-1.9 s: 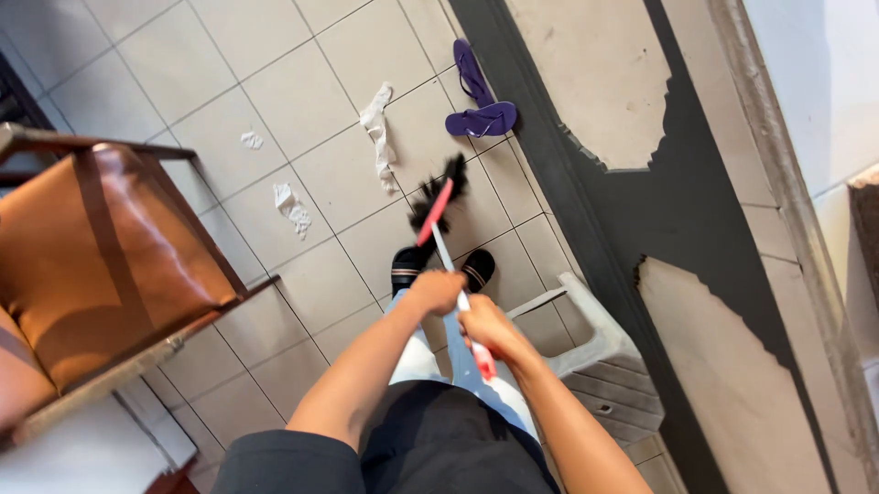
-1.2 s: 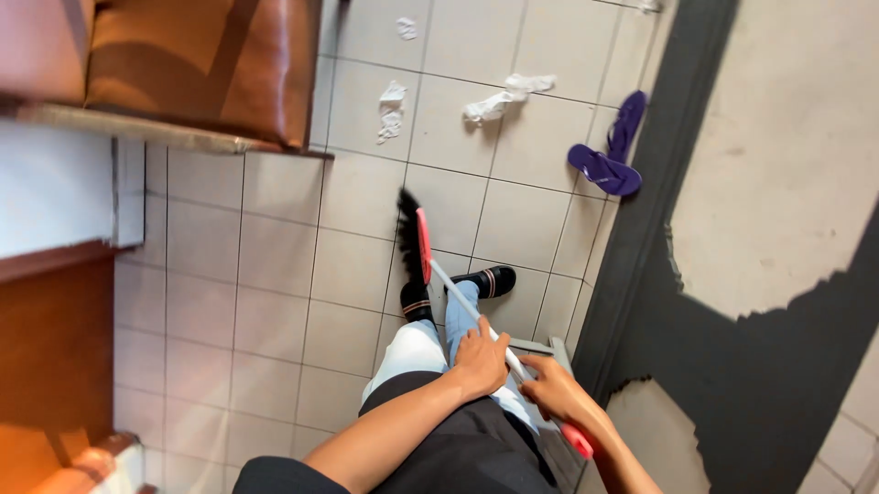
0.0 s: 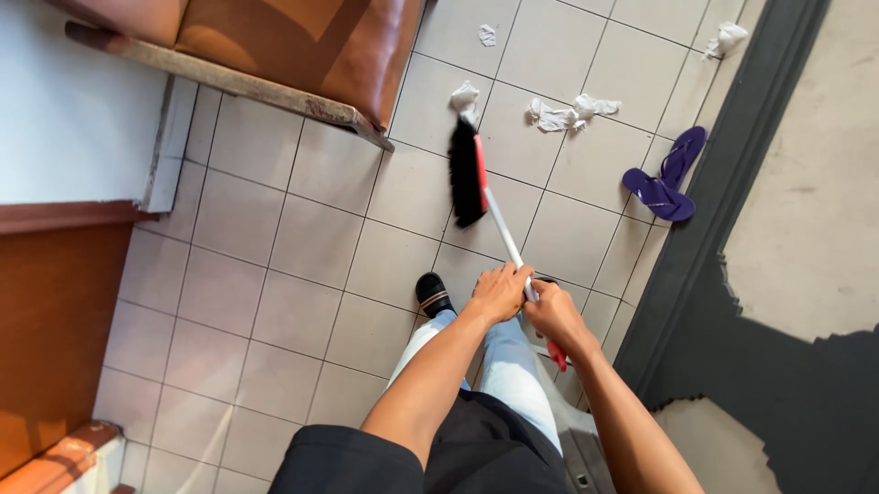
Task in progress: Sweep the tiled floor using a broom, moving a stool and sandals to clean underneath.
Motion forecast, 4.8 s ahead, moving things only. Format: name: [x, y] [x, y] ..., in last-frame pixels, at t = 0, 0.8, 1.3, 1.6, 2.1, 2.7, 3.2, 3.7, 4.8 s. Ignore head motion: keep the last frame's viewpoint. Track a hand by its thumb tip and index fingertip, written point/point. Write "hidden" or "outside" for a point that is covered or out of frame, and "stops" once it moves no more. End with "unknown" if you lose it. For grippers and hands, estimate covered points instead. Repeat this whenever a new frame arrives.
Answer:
red and black broom: [499, 224] [482, 178] [487, 113] [544, 59] [485, 82] [658, 67] [601, 116] [640, 114] [604, 150]
purple flip-flop: [658, 195] [658, 195] [658, 195] [658, 195] [658, 195] [658, 195] [658, 195] [658, 195] [631, 241]
crumpled white tissue piece: [464, 100] [503, 51] [503, 51] [532, 19] [586, 31] stops
left hand: [522, 294]/[527, 277] [515, 248]/[516, 228] [515, 185]/[512, 158] [540, 138]/[553, 117] [496, 170]/[502, 148] [601, 167]/[632, 145] [576, 190]/[565, 173] [640, 120]/[632, 116] [600, 152]/[584, 149]
right hand: [526, 298]/[526, 299] [530, 251]/[526, 243] [542, 168]/[532, 163] [559, 125]/[552, 121] [523, 159]/[517, 144] [633, 169]/[631, 156] [628, 181]/[599, 186] [661, 216]/[649, 221] [647, 233]/[641, 235]

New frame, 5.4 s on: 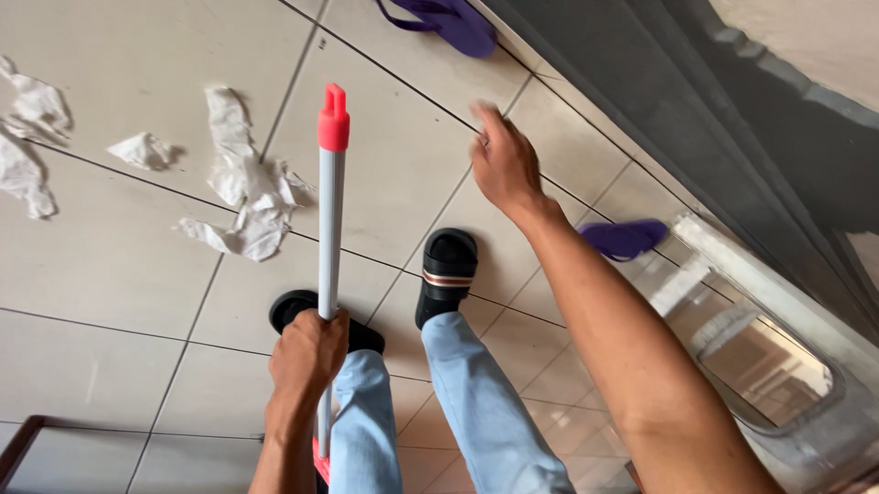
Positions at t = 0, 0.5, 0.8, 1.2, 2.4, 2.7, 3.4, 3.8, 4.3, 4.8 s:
red and black broom: [330, 268] [319, 298] [305, 313] [295, 350] outside outside outside outside outside outside
purple flip-flop: [442, 19] outside [420, 60] [535, 235] [601, 287] stops
long crumpled white tissue: [247, 185] [247, 185] [247, 185] [247, 185] [247, 185] [247, 185] [247, 185] [247, 185] hidden [58, 128]
left hand: [340, 312]/[328, 328] [327, 337]/[320, 356] [324, 352]/[317, 384] [332, 389]/[330, 416] outside outside outside outside outside outside
right hand: [477, 141]/[475, 105] [410, 49]/outside [432, 105]/[444, 90] [567, 277]/[570, 276] outside outside outside outside outside outside

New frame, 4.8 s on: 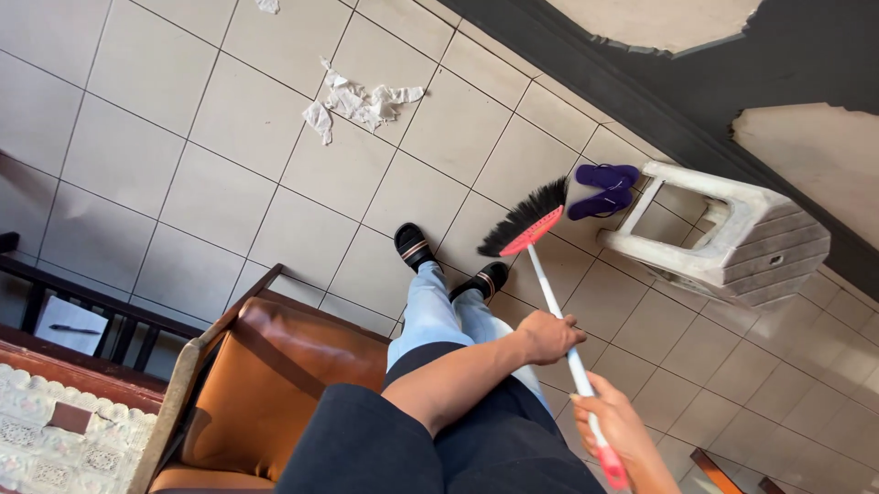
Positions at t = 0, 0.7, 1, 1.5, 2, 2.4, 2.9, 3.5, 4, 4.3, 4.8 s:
red and black broom: [552, 305] [541, 254] [524, 242] [623, 222] [543, 170] [633, 191] [480, 120] [536, 125] [461, 71] [515, 117] [448, 34]
left hand: [556, 353]/[572, 341] [557, 322]/[562, 310] [522, 284]/[530, 273] [636, 283]/[638, 269] [556, 216]/[556, 204] [659, 243]/[656, 234] [514, 170]/[508, 157] [557, 171]/[566, 163] [507, 140]/[509, 129] [537, 170]/[545, 165] [498, 99]/[488, 93]
right hand: [572, 395]/[570, 377] [565, 373]/[567, 334] [529, 313]/[531, 297] [684, 326]/[666, 294] [597, 235]/[586, 227] [703, 280]/[674, 253] [521, 167]/[514, 161] [553, 146]/[569, 151] [538, 131]/[519, 126] [534, 153]/[541, 156] [501, 101]/[492, 99]

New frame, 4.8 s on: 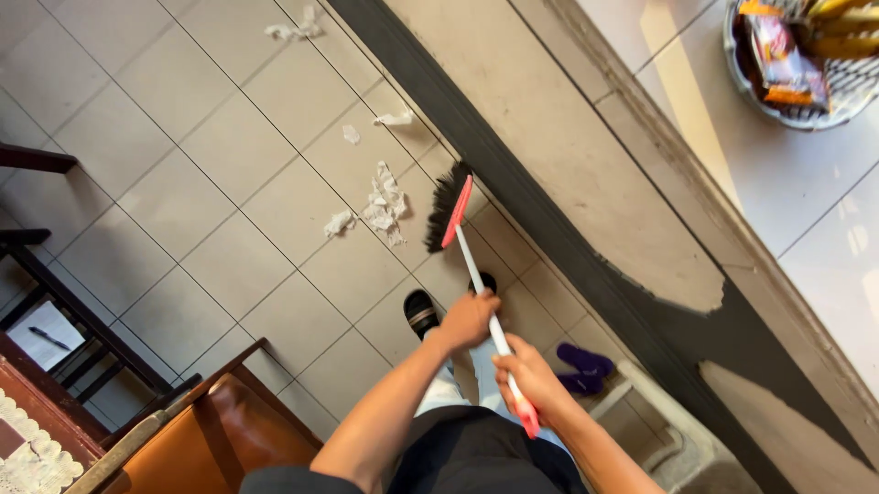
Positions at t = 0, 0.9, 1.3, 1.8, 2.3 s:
red and black broom: [474, 274] [423, 302] [388, 329] [306, 362] [265, 362]
left hand: [498, 323]/[492, 314] [487, 334]/[474, 312] [463, 366]/[458, 351] [380, 384]/[366, 371] [350, 410]/[335, 399]
right hand: [494, 358]/[489, 347] [490, 341]/[483, 337] [472, 386]/[458, 362] [368, 392]/[365, 383] [342, 422]/[339, 390]

